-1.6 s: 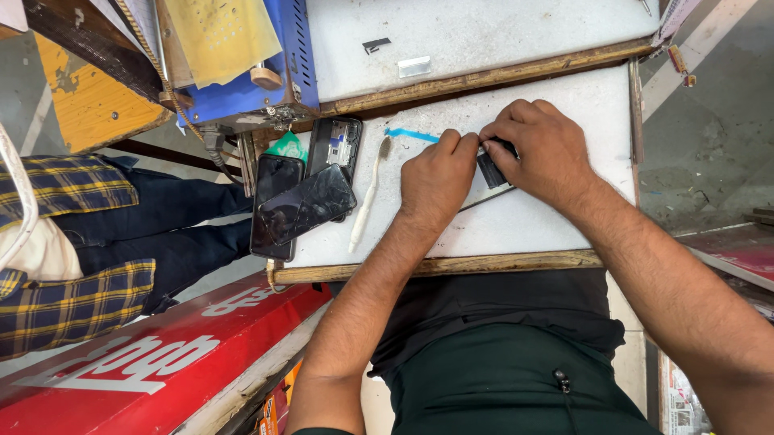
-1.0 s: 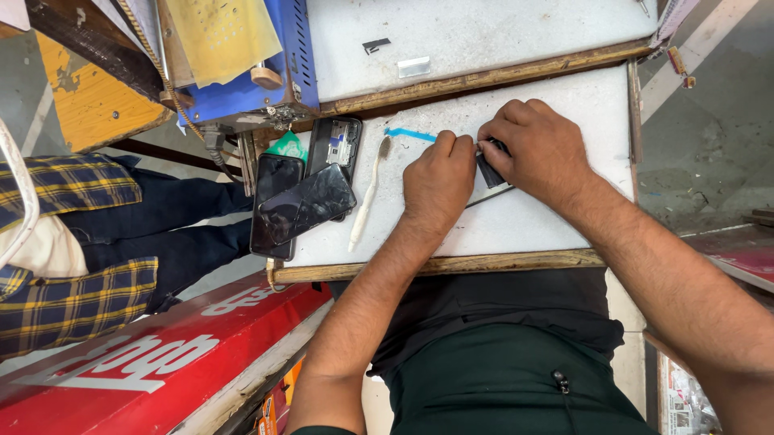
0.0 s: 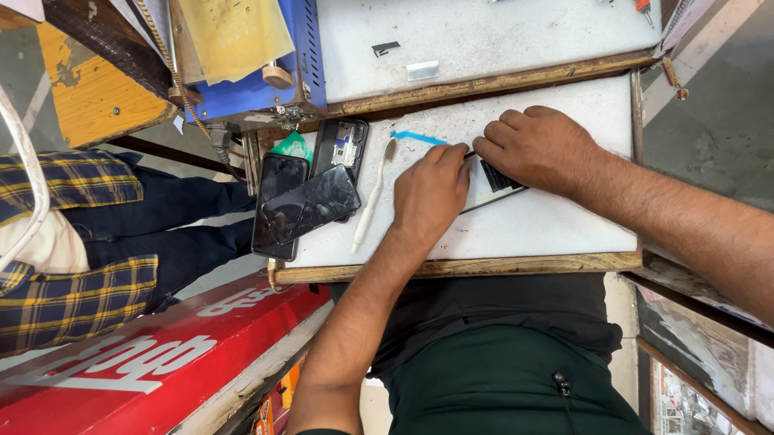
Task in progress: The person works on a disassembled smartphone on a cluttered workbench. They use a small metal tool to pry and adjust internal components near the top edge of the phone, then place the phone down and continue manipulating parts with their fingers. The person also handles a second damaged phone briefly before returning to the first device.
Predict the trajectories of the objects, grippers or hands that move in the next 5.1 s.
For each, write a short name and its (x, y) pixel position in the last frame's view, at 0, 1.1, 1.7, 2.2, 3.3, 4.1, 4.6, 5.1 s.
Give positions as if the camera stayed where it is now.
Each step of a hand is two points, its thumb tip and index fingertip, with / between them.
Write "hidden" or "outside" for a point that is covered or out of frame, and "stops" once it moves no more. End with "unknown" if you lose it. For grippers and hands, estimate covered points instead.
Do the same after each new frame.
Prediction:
left hand: (466, 168)/(463, 150) (379, 114)/(378, 99) (399, 138)/(390, 138) (406, 168)/(404, 144) (469, 187)/(469, 179) (463, 187)/(462, 182) (477, 171)/(470, 167) (472, 170)/(464, 158)
right hand: (495, 154)/(487, 140) (514, 150)/(504, 130) (522, 147)/(513, 129) (528, 139)/(521, 129) (478, 191)/(477, 189) (504, 167)/(502, 156) (491, 168)/(494, 153) (486, 166)/(494, 156)

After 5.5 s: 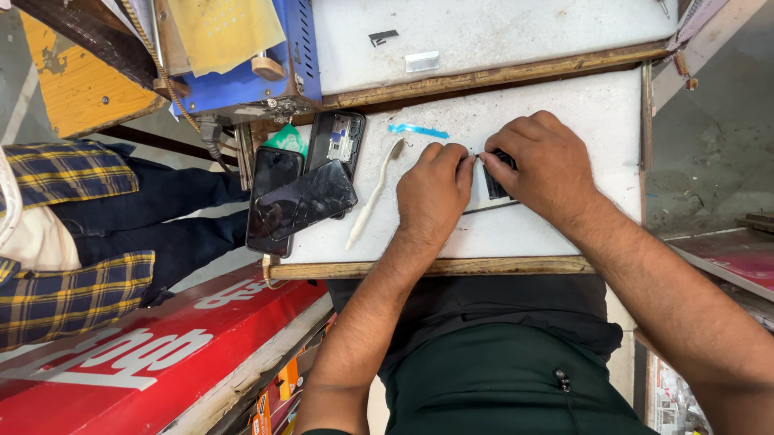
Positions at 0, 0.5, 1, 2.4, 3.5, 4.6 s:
left hand: (472, 159)/(463, 155) (474, 158)/(462, 163) (476, 161)/(464, 156) (472, 163)/(481, 150) (486, 159)/(480, 151) (478, 147)/(478, 139)
right hand: (485, 159)/(494, 149) (485, 159)/(491, 146) (496, 155)/(497, 144) (631, 410)/(601, 389) unknown

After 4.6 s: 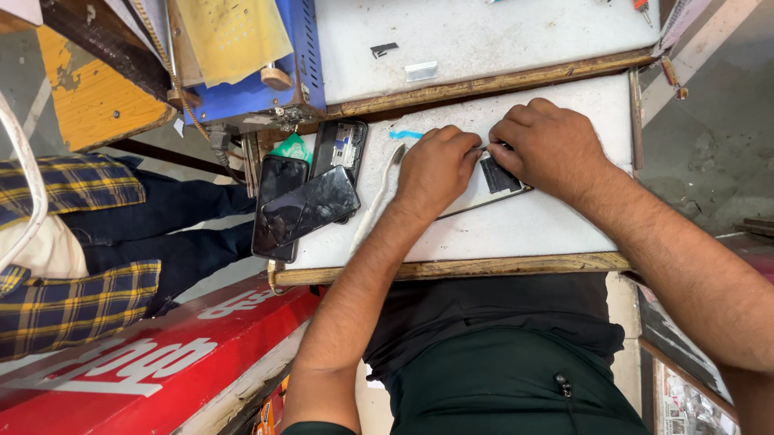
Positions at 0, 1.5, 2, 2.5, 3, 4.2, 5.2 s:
phone back housing with black rim and pale inside: (480, 182) (465, 175) (458, 141) (462, 157) (464, 153) (511, 116) (494, 145)
left hand: (477, 154)/(477, 145) (435, 200)/(440, 194) (452, 189)/(438, 174) (463, 190)/(455, 187) (451, 193)/(444, 188) (436, 193)/(423, 190) (440, 175)/(433, 163)
right hand: (492, 151)/(502, 137) (507, 164)/(501, 154) (505, 177)/(501, 140) (504, 181)/(498, 155) (507, 181)/(504, 149) (502, 177)/(503, 143) (516, 155)/(516, 139)

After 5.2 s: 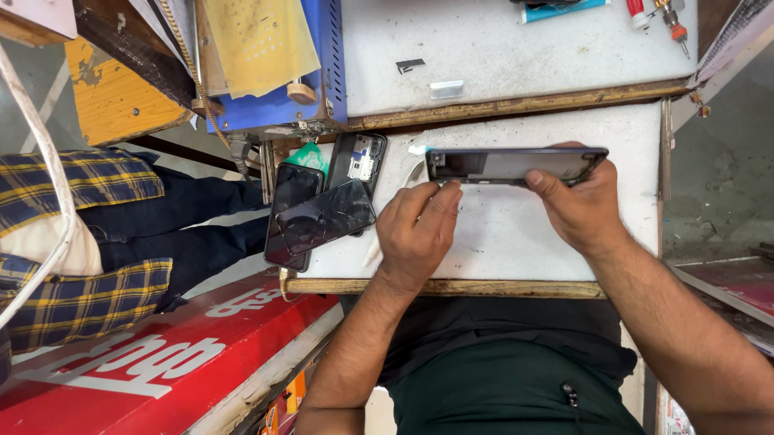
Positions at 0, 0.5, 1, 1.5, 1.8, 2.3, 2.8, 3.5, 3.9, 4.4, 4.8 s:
phone back housing with black rim and pale inside: (514, 166) (508, 178) (507, 173) (497, 167) (500, 160) (496, 162) (497, 160) (510, 165) (517, 158) (507, 167) (504, 167)
left hand: (458, 194)/(452, 182) (463, 192)/(463, 184) (464, 191)/(460, 182) (467, 191)/(464, 183) (462, 189)/(455, 180) (465, 190)/(468, 179) (469, 191)/(477, 179) (426, 198)/(419, 186) (453, 193)/(454, 189) (459, 195)/(457, 186) (460, 189)/(460, 179)
right hand: (536, 177)/(536, 160) (526, 189)/(526, 175) (529, 185)/(529, 174) (523, 179)/(523, 166) (524, 171)/(520, 153) (521, 171)/(517, 154) (523, 171)/(521, 153) (534, 174)/(530, 157) (539, 167)/(535, 149) (529, 179)/(529, 165) (528, 178)/(529, 165)

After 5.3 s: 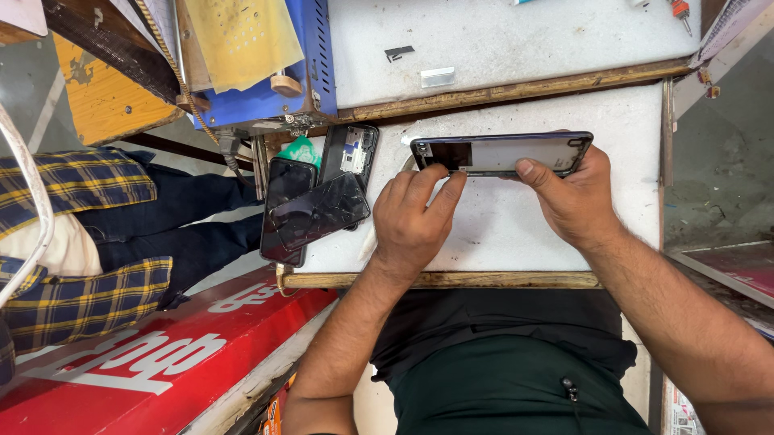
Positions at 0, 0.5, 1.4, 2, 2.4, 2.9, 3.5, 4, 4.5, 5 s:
phone back housing with black rim and pale inside: (502, 155) (502, 153) (502, 153) (503, 150) (502, 149) (501, 147) (489, 140) (485, 133) (489, 133) (509, 145)
left hand: (455, 182)/(460, 171) (456, 175)/(459, 168) (453, 178)/(459, 169) (452, 176)/(460, 167) (453, 175)/(462, 165) (456, 174)/(461, 165) (452, 178)/(467, 164) (472, 166)/(468, 154) (459, 166)/(461, 151) (456, 178)/(458, 166)
right hand: (527, 165)/(523, 148) (527, 165)/(523, 148) (527, 165)/(523, 148) (529, 163)/(523, 145) (528, 161)/(522, 143) (527, 158)/(521, 141) (516, 149)/(513, 128) (511, 137)/(504, 119) (516, 136)/(509, 118) (534, 153)/(529, 132)

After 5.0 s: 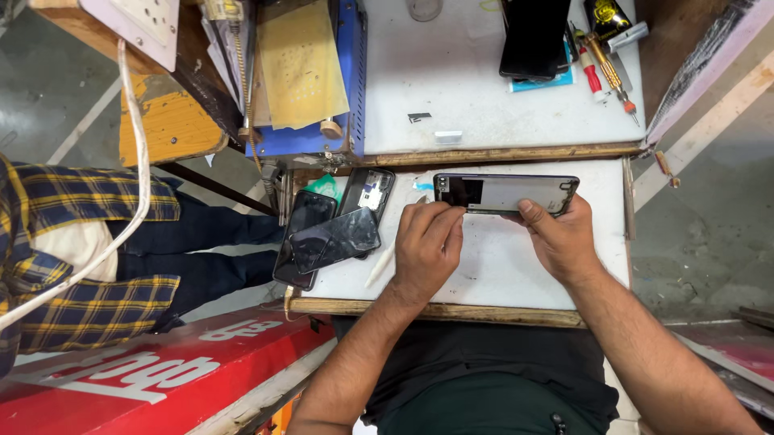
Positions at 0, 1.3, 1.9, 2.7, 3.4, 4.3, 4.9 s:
phone back housing with black rim and pale inside: (504, 195) (482, 183) (484, 182) (494, 183) (511, 194) (505, 198) (502, 199)
left hand: (458, 218)/(461, 207) (458, 212)/(462, 199) (454, 209)/(456, 197) (447, 211)/(444, 206) (461, 219)/(463, 208) stops
right hand: (525, 204)/(520, 187) (503, 186)/(497, 173) (506, 188)/(499, 175) (517, 191)/(512, 177) (531, 206)/(525, 188) (527, 211)/(521, 196) (524, 210)/(519, 197)

